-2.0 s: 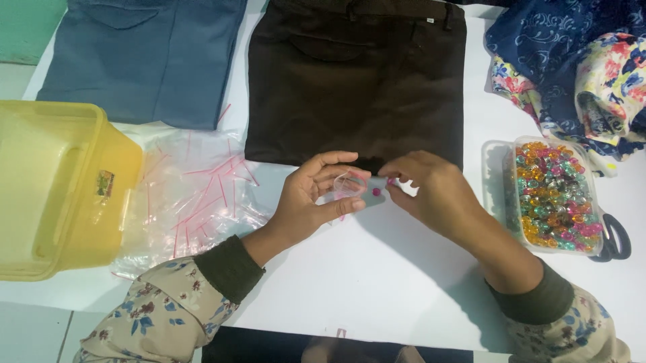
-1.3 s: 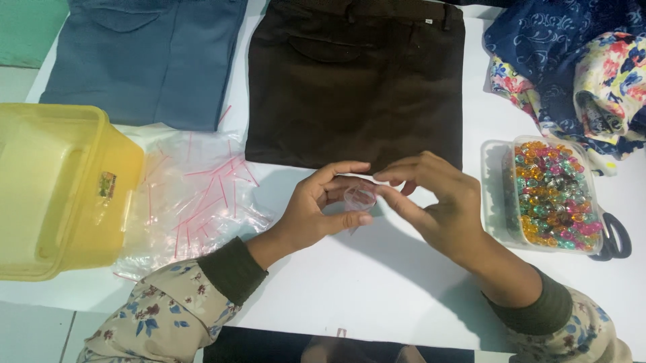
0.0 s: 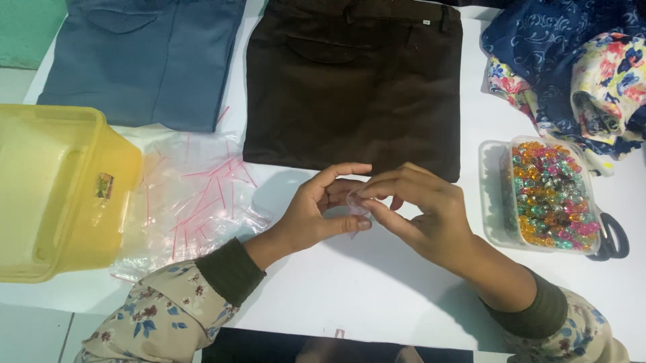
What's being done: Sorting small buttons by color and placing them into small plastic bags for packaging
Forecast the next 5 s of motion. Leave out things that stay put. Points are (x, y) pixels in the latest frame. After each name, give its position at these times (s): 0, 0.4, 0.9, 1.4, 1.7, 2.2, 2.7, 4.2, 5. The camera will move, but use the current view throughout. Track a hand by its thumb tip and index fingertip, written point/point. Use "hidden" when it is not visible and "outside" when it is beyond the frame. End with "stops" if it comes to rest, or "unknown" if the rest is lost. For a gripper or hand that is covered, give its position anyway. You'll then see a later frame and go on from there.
small clear zip bag: (356, 207) (352, 214) (353, 203) (315, 229) (189, 274) outside (75, 246) hidden (115, 248)
left hand: (369, 228)/(368, 169) (360, 216)/(366, 165) (371, 218)/(378, 173) (329, 260)/(338, 254) (200, 299)/(216, 283) outside outside (29, 270)/(13, 257) (506, 221)/(511, 210)
right hand: (362, 203)/(360, 199) (365, 212)/(360, 195) (371, 202)/(373, 192) (328, 224)/(322, 209) (181, 262)/(177, 254) outside (20, 234)/(23, 241) (72, 190)/(63, 191) (567, 186)/(566, 174)

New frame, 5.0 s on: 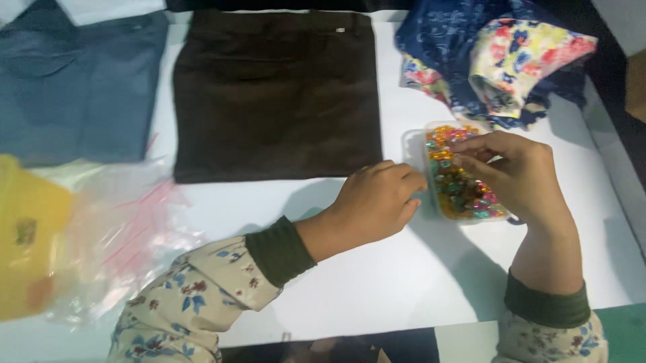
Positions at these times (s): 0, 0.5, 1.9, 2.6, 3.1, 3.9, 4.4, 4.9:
round pink button: hidden hidden hidden (361, 181) (284, 191) stops
round pink button: hidden hidden hidden (400, 174) (296, 187) (292, 192) stops
left hand: (414, 201)/(418, 191) (461, 164)/(473, 161) (473, 201)/(468, 201) (360, 185)/(362, 177) (282, 195)/(281, 179) (280, 189)/(281, 185) (341, 209)/(339, 193) (469, 196)/(479, 184)
right hand: (458, 161)/(456, 151) (500, 177)/(494, 170) (495, 191)/(487, 174) (400, 180)/(407, 169) (296, 189)/(294, 185) (295, 185)/(289, 186) (355, 194)/(347, 190) (503, 192)/(506, 181)

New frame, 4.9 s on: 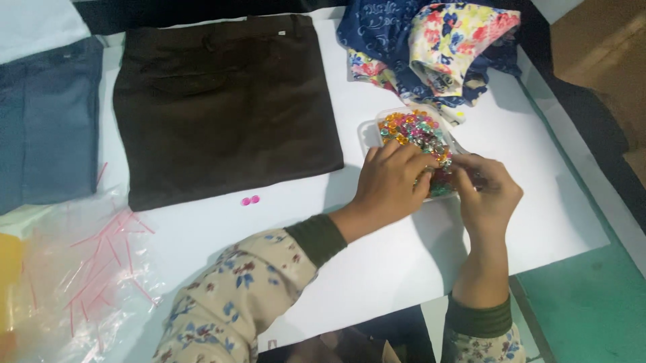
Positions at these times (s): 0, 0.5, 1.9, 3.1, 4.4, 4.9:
round pink button: hidden hidden (268, 226) (247, 213) (242, 214) (242, 214)
round pink button: hidden hidden (286, 227) (257, 210) stops
left hand: (426, 177)/(433, 164) (427, 167)/(432, 160) (262, 231)/(260, 226) (241, 219)/(233, 214) (425, 150)/(427, 154) (427, 151)/(427, 155)
right hand: (459, 168)/(459, 158) (433, 179)/(443, 165) (284, 227)/(278, 229) (260, 209)/(254, 211) (459, 162)/(448, 152) (454, 161)/(446, 152)

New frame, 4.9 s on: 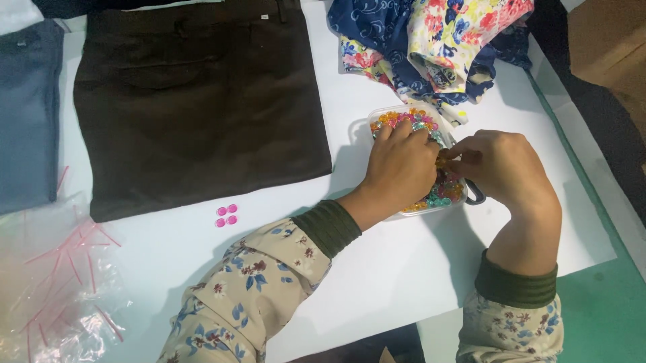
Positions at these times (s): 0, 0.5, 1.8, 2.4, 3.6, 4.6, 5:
left hand: (425, 156)/(425, 160) (434, 162)/(425, 159) (209, 251)/(208, 247) (212, 252)/(210, 247) (393, 143)/(400, 131) (399, 138)/(398, 135) (400, 137)/(400, 135)
right hand: (455, 167)/(446, 157) (452, 166)/(448, 156) (223, 245)/(220, 239) (232, 245)/(225, 237) (425, 132)/(419, 118) (415, 143)/(413, 131) (410, 142)/(413, 133)

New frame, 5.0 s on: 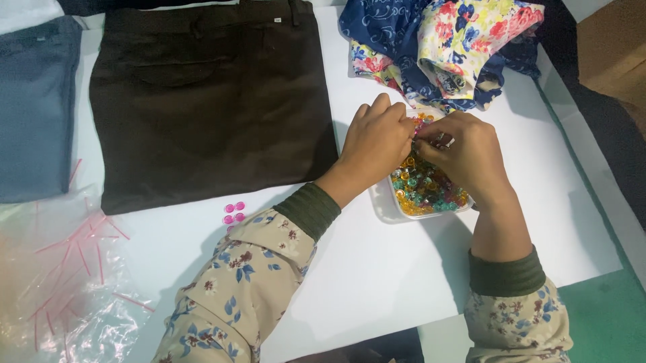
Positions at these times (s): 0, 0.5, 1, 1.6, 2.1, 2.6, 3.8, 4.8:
round pink button: hidden hidden hidden (243, 224) (240, 245) (240, 244) stops
round pink button: hidden hidden hidden (298, 208) (248, 241) (247, 239) stops
left hand: (407, 138)/(407, 136) (406, 141)/(401, 137) (416, 138)/(410, 130) (230, 235)/(228, 229) (227, 254)/(224, 249) (223, 257)/(220, 249) outside (19, 317)/(13, 309)
right hand: (417, 143)/(420, 134) (416, 144)/(419, 134) (423, 134)/(426, 128) (288, 214)/(286, 213) (229, 250)/(232, 243) (230, 250)/(227, 243) (50, 294)/(9, 284) (44, 304)/(48, 293)

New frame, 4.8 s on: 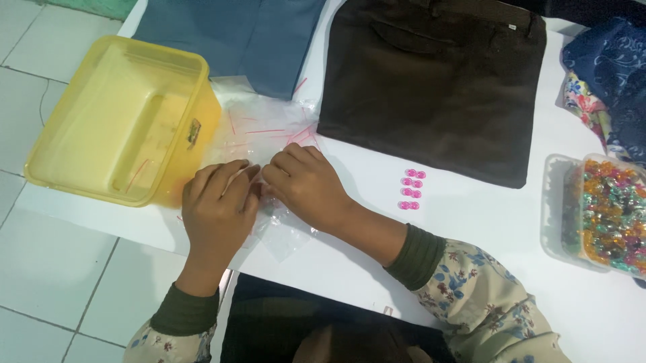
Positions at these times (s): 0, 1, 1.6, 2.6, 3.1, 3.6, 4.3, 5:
small clear zip bag: (262, 187) (303, 163) (426, 165) (428, 178) (432, 194) (433, 192) (430, 183) (421, 168)
left hand: (250, 181)/(252, 173) (254, 176)/(249, 159) (442, 165)/(435, 149) (443, 175)/(422, 172) (458, 235)/(420, 189) (443, 212)/(445, 157) (441, 204)/(439, 156) (429, 190)/(422, 138)
right hand: (264, 180)/(269, 173) (318, 154)/(314, 148) (442, 159)/(449, 151) (447, 182)/(451, 164) (442, 199)/(438, 189) (445, 195)/(445, 192) (446, 196)/(443, 195) (416, 208)/(412, 209)

